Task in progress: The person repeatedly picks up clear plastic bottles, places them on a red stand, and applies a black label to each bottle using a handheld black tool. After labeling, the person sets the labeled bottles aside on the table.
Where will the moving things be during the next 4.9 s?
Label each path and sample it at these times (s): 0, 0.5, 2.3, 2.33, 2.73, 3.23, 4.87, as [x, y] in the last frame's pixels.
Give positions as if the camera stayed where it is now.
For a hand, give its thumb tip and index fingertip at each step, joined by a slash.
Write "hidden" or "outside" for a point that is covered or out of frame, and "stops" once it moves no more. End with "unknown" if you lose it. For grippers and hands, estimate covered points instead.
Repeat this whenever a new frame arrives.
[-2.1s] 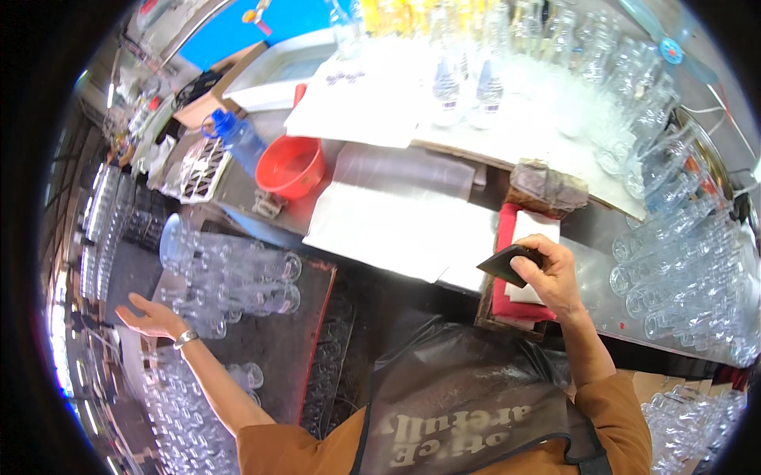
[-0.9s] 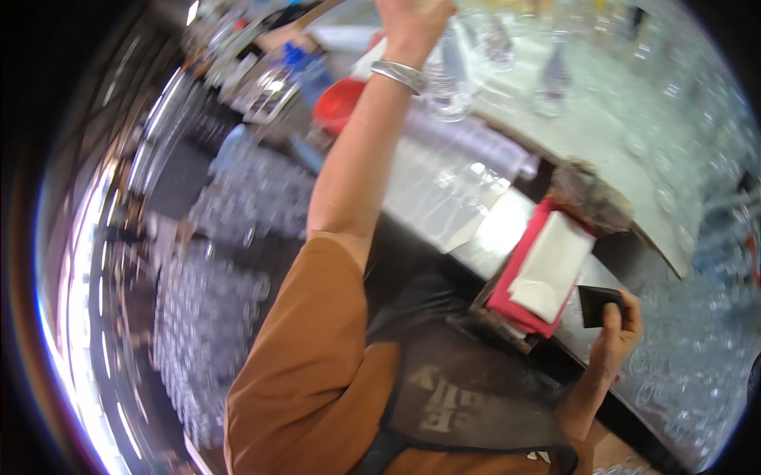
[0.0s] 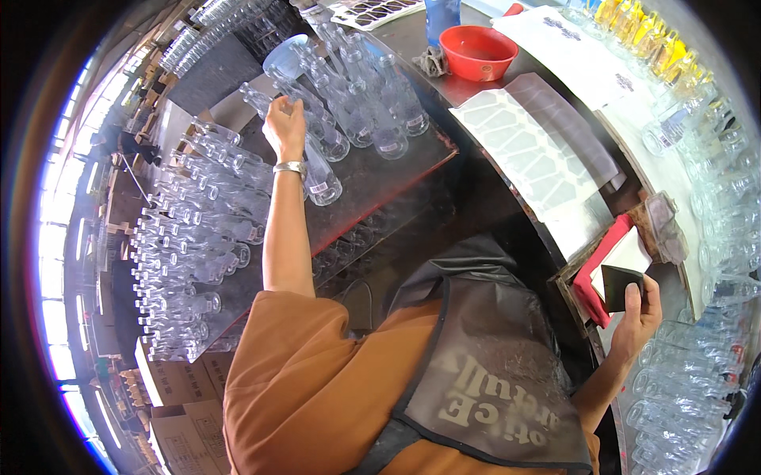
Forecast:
black squeegee card: [621, 287] [608, 277] [621, 319] [620, 317] [607, 290] [595, 285] [622, 313]
clear labeled bottle: [314, 167] [299, 158] hidden hidden hidden [300, 151] hidden
clear labeled bottle: [674, 125] [674, 125] [634, 121] [610, 118] [319, 156] [290, 179] hidden
left hand: [298, 100]/[286, 100] [276, 96]/[265, 97] [640, 62]/[629, 45] [615, 52]/[606, 36] [297, 107]/[287, 107] [279, 118]/[262, 123] [639, 262]/[646, 247]
right hand: [631, 285]/[633, 275] [619, 272]/[619, 264] [627, 318]/[630, 310] [628, 317]/[631, 309] [617, 289]/[618, 278] [606, 282]/[608, 271] [655, 280]/[642, 258]

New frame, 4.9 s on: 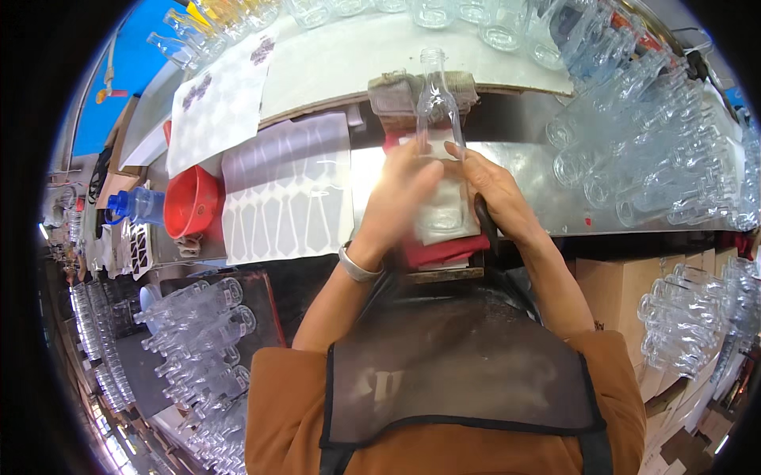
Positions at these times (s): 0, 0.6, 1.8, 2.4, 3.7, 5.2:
black squeegee card: [485, 220] [480, 237] [522, 264] [511, 267] [507, 254] [539, 151]
clear bottle: [439, 148] [431, 161] [431, 171] stops
white translucent cover sheet: [289, 217] [289, 217] [289, 217] [293, 219] [295, 172] [425, 71]
left hand: [437, 171]/[433, 138] [421, 173]/[414, 153] [333, 248]/[321, 227] [341, 241]/[333, 240] [281, 181]/[284, 164] [236, 74]/[241, 69]
right hand: [472, 157]/[445, 148] [461, 190]/[461, 162] [501, 204]/[498, 183] [492, 210]/[491, 190] [497, 214]/[493, 195] [524, 55]/[482, 70]

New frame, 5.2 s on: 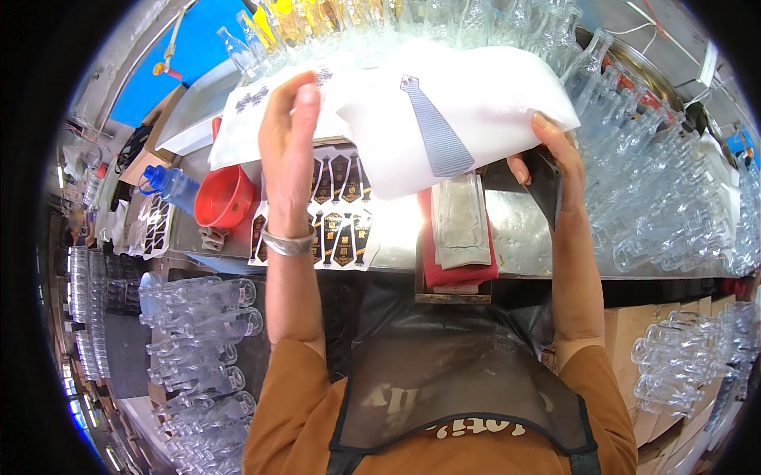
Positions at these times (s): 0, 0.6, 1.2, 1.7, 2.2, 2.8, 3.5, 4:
black squeegee card: [543, 184] [529, 175] [511, 167] [516, 190] [523, 208] [543, 215] [540, 192] [527, 164]
white translucent cover sheet: [464, 116] [446, 119] [434, 113] [438, 128] [433, 140] [442, 162] [422, 135] [414, 107]
black tie-shaped label: [438, 133] [413, 139] [400, 131] [407, 150] [338, 119] hidden hidden [358, 162]
left hand: [329, 84]/[321, 83] [377, 93]/[373, 102] [359, 92]/[364, 99] [370, 107]/[371, 117] [297, 109]/[311, 109] [268, 207]/[269, 201] [292, 225]/[283, 212] [368, 172]/[346, 161]
right hand: [537, 110]/[506, 120] [507, 101]/[487, 129] [488, 88]/[470, 120] [500, 114]/[473, 145] [511, 132]/[489, 151] [532, 150]/[510, 159] [530, 133]/[506, 135] [514, 108]/[498, 122]

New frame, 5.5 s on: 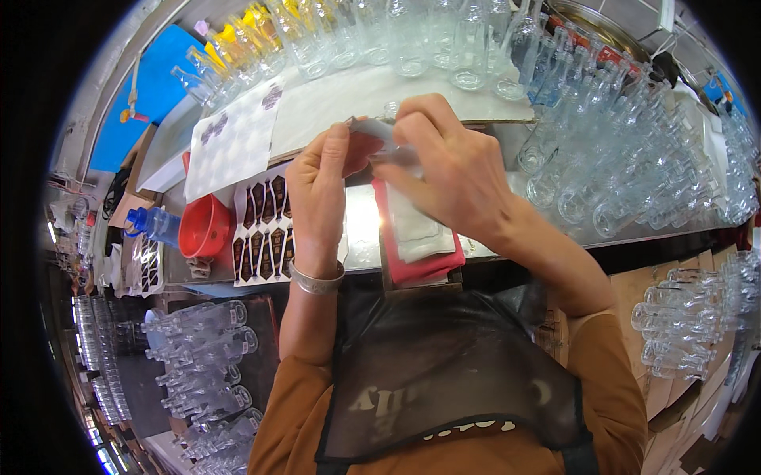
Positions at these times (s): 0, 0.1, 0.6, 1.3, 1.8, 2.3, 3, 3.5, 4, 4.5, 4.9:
black squeegee card: hidden hidden [477, 235] [459, 189] [455, 246] [455, 247] [461, 252] [459, 251] [459, 249] [446, 167] [418, 109]
clear bottle: [416, 216] [416, 216] [416, 216] [411, 190] [409, 191] [410, 192] [407, 179] [408, 180] [408, 180] [409, 191] [414, 190]
black tie-shaped label: [376, 133] [379, 133] [440, 183] [413, 194] [409, 186] [410, 188] [409, 185] [409, 186] [409, 186] [412, 193] [416, 192]
left hand: [336, 124]/[363, 121] [336, 128]/[366, 123] [313, 154]/[350, 139] [418, 201]/[375, 153] [409, 195]/[403, 149] [410, 198]/[407, 152] [409, 205]/[384, 166] [413, 207]/[386, 166] [414, 207]/[386, 167] stops
right hand: [388, 170]/[408, 144] [381, 157]/[400, 127] [450, 183]/[443, 172] [421, 149]/[434, 154] [418, 211]/[429, 171] [423, 210]/[429, 173] [423, 202]/[427, 179] [421, 202]/[425, 180] [422, 203]/[425, 180] [449, 159]/[443, 144] [418, 105]/[408, 87]

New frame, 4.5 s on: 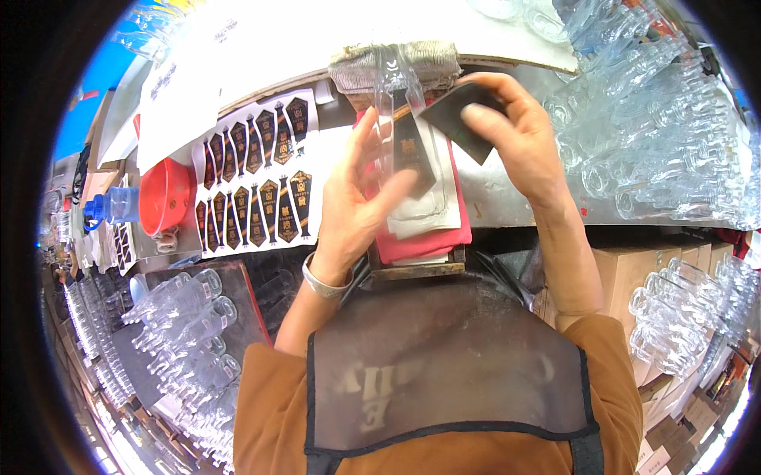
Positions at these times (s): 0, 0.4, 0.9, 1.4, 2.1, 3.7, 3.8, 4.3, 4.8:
black squeegee card: [461, 118] [429, 34] [413, 46] [410, 175] hidden [466, 140] [466, 140] [482, 113] [396, 94]
left hand: [414, 175]/[374, 112] [417, 176]/[373, 111] [420, 179]/[361, 113] [423, 222]/[358, 133] [416, 227]/[355, 138] [376, 81]/[412, 104] [378, 81]/[412, 104] [390, 71]/[408, 103] [325, 99]/[366, 109]
right hand: [468, 109]/[459, 85] [429, 30]/[416, 2] [410, 53]/[391, 28] [421, 171]/[393, 160] [449, 209]/[433, 196] [396, 75]/[429, 117] [395, 76]/[430, 117] [475, 76]/[458, 79] [405, 95]/[378, 80]

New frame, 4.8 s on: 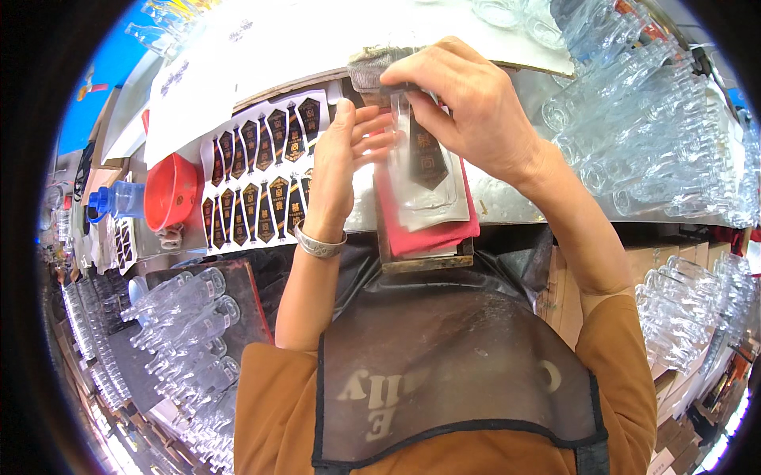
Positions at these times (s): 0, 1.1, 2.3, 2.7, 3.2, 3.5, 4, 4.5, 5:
black squeegee card: [410, 90] [460, 64] [501, 257] [509, 216] [512, 213] [505, 217] [508, 218] [507, 266] [469, 250]
clear bottle: [423, 145] [420, 139] [413, 136] [412, 117] stops
black tie-shaped label: [424, 145] [421, 142] [411, 142] [409, 133] stops
small barcode label: [240, 33] [240, 33] [240, 33] [240, 33] [240, 33] [240, 33] [229, 42] [220, 96] [251, 119]
left hand: [340, 97]/[375, 110] [376, 95]/[390, 99] [430, 211]/[390, 140] [246, 51]/[228, 37] [177, 142]/[173, 149] [177, 183]/[179, 192] [245, 57]/[233, 47] [244, 129]/[223, 102] [246, 126]/[250, 114]
right hand: [418, 92]/[395, 77] [462, 67]/[450, 47] [465, 184]/[461, 165] [488, 152]/[489, 139] [500, 152]/[501, 139] [492, 159]/[495, 144] [498, 166]/[499, 150] [480, 212]/[481, 165] [442, 207]/[449, 161]

